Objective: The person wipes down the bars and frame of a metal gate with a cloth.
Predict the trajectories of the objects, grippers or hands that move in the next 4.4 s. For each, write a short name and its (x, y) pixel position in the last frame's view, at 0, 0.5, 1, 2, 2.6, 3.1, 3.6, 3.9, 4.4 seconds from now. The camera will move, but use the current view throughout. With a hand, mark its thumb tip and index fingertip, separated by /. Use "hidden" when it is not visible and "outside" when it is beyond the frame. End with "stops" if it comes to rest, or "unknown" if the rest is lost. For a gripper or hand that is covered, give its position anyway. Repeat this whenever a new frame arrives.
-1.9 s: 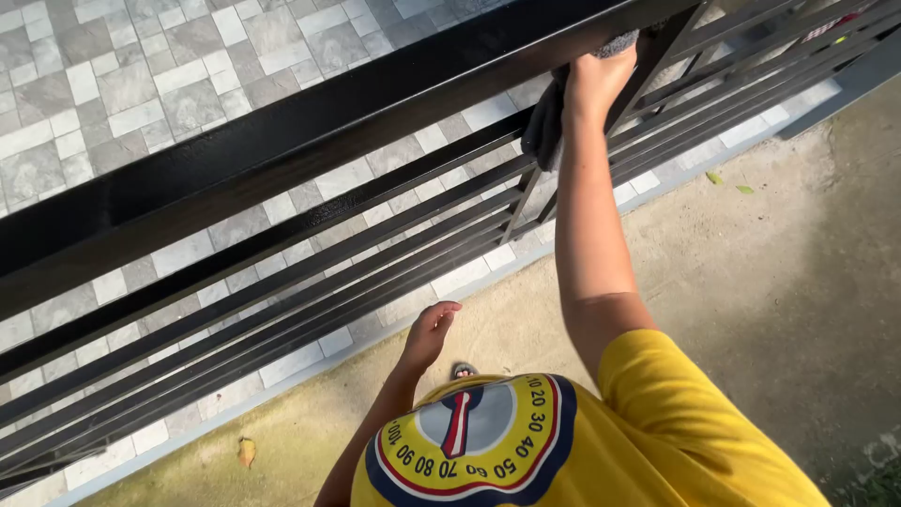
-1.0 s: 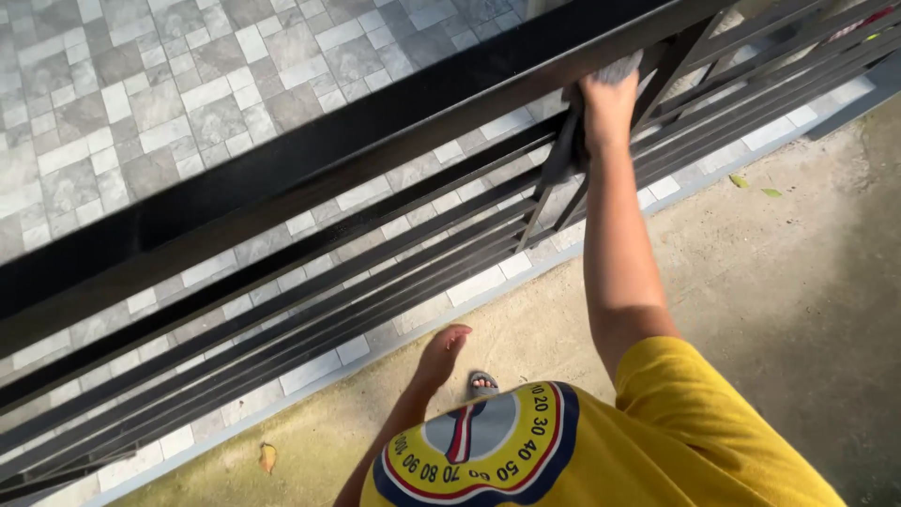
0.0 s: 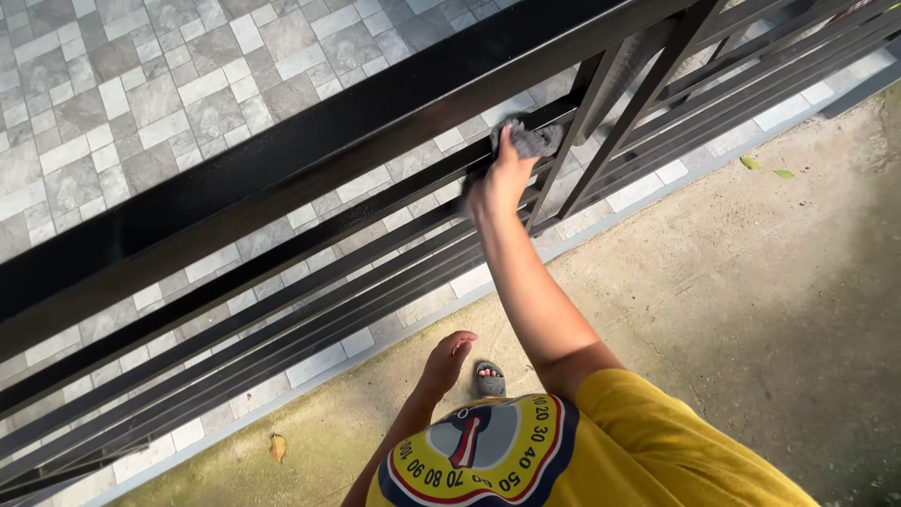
gray cleaning cloth: (524, 141) (541, 152) (577, 135) (558, 141) (556, 186) (496, 193) (375, 265) (506, 185) (375, 255)
left hand: (468, 343)/(474, 339) (451, 353)/(457, 347) (449, 355)/(454, 349) (454, 343)/(460, 338) (454, 352)/(459, 348) (449, 353)/(453, 347) (438, 365)/(441, 359) (439, 360)/(442, 352) (387, 414)/(389, 404)
right hand: (505, 131)/(558, 122) (578, 129)/(570, 123) (568, 120)/(602, 94) (554, 130)/(558, 112) (570, 178)/(577, 157) (506, 209)/(501, 163) (347, 274)/(337, 267) (513, 190)/(509, 170) (351, 298)/(358, 264)

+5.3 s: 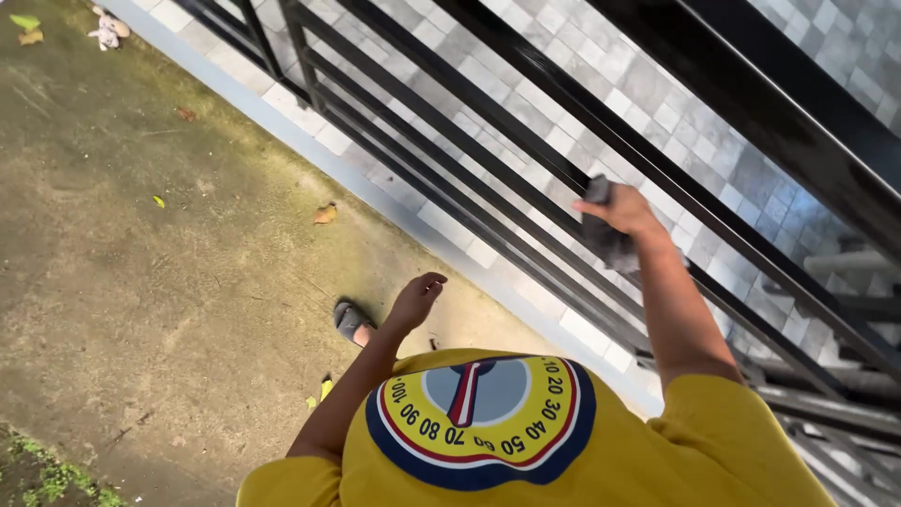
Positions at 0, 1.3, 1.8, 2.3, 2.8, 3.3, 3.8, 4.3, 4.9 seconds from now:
gray cleaning cloth: (605, 225) outside outside (339, 4) outside outside outside outside outside
left hand: (440, 286)/(444, 280) (230, 78)/(243, 82) (248, 83)/(261, 88) (233, 50)/(245, 59) outside outside outside outside outside
right hand: (574, 206)/(599, 201) outside outside outside outside outside outside outside outside

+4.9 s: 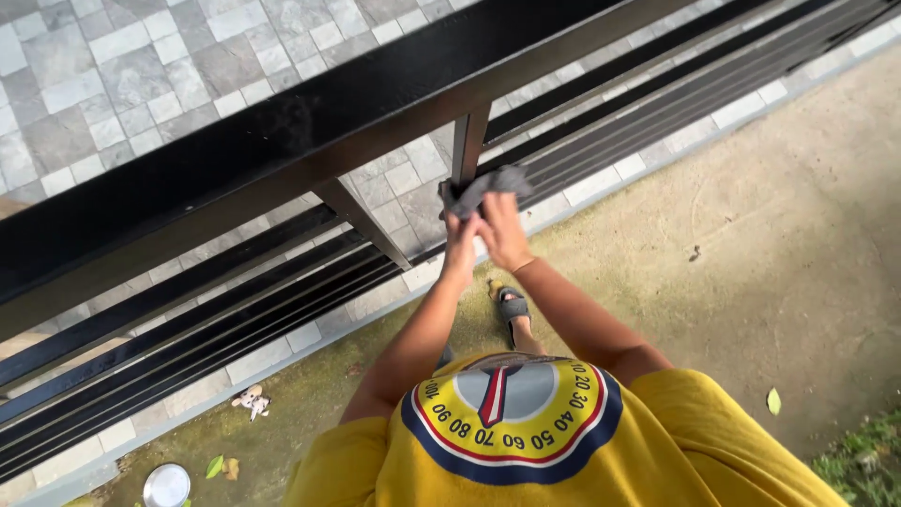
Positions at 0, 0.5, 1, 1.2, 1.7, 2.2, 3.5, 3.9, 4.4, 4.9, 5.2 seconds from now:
gray cleaning cloth: (483, 189) (440, 197) (465, 209) (518, 187) (491, 200) (513, 183) (689, 90) (673, 102) (807, 32) outside outside
left hand: (470, 213)/(457, 193) (452, 199)/(436, 169) (463, 219)/(448, 206) (492, 252)/(483, 223) (463, 287)/(462, 270) (465, 296)/(469, 282) (601, 190)/(606, 190) (627, 166)/(632, 168) (731, 109)/(732, 115) (835, 80)/(835, 86) (835, 70)/(836, 74)
right hand: (474, 222)/(484, 189) (452, 214)/(455, 186) (487, 204)/(480, 186) (545, 167)/(546, 155) (521, 191)/(509, 178) (484, 196)/(528, 186) (689, 88)/(701, 93) (675, 95)/(680, 92) (813, 21)/(808, 26) outside outside

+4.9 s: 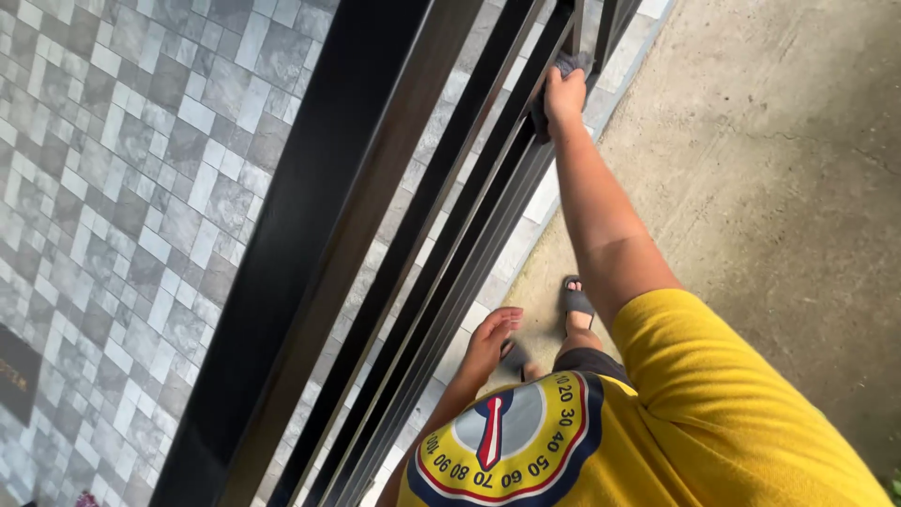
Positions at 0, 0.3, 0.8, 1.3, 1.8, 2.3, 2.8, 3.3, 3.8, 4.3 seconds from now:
gray cleaning cloth: (555, 85) (555, 99) (594, 20) (575, 77) (556, 89) (573, 52) (556, 128) (553, 144) (567, 124) (540, 170)
left hand: (509, 322)/(520, 314) (505, 306)/(517, 296) (512, 275)/(522, 262) (561, 224)/(570, 211) (566, 211)/(573, 199) (573, 223)/(580, 211) (563, 242)/(569, 231) (567, 241)/(571, 228) (576, 267)/(579, 255) (572, 337)/(571, 323)
right hand: (551, 69)/(555, 73) (562, 74)/(559, 75) outside (577, 54)/(563, 65) (577, 11)/(565, 14) (593, 8)/(572, 6) (574, 90)/(554, 107) (557, 113)/(551, 118) (580, 121)/(565, 116) (539, 171)/(529, 169)

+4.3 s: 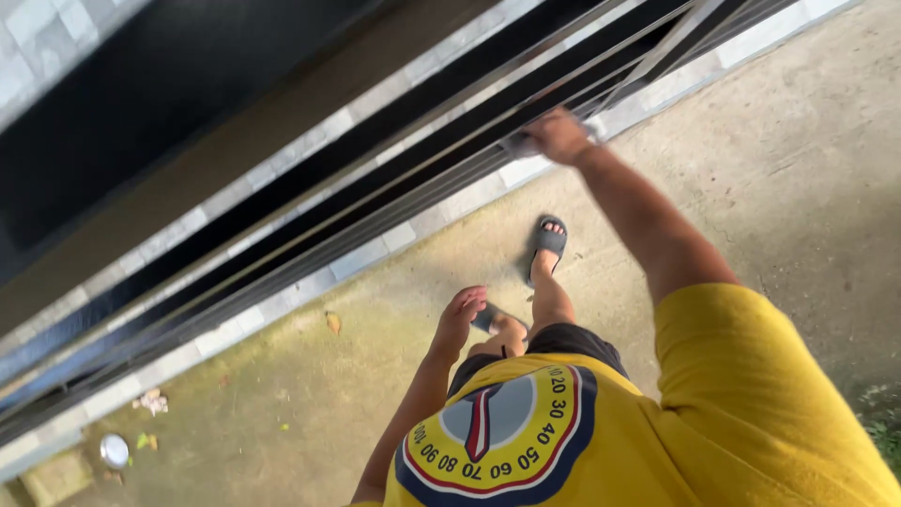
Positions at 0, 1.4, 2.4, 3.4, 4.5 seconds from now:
gray cleaning cloth: (542, 138) (483, 139) (167, 338) (183, 315) (53, 374)
left hand: (477, 302)/(483, 289) (510, 342)/(510, 328) (331, 415)/(333, 401) (273, 417)/(271, 405) (176, 497)/(177, 482)
right hand: (540, 138)/(532, 130) (492, 151)/(487, 117) (159, 335)/(138, 322) (163, 317)/(171, 299) (60, 374)/(48, 367)

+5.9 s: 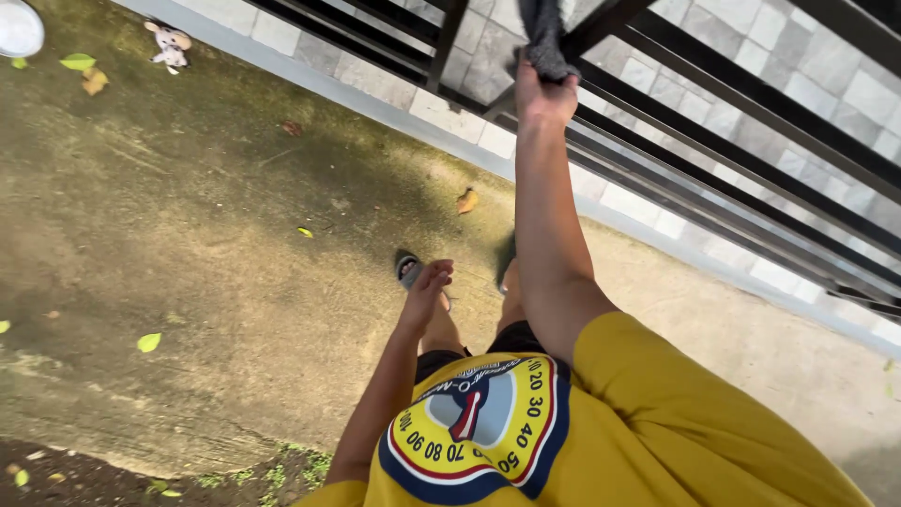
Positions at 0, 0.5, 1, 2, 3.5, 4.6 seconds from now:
gray cleaning cloth: (545, 39) (525, 83) (536, 62) (486, 135) (462, 97) (517, 117)
left hand: (444, 274)/(451, 264) (436, 278)/(443, 269) (447, 276)/(455, 266) (467, 253)/(471, 243) (424, 156)/(432, 149) (405, 125)/(410, 127)
right hand: (565, 67)/(550, 39) (558, 86)/(544, 63) (558, 113)/(550, 46) (500, 121)/(501, 108) (475, 110)/(484, 100) (498, 92)/(506, 85)

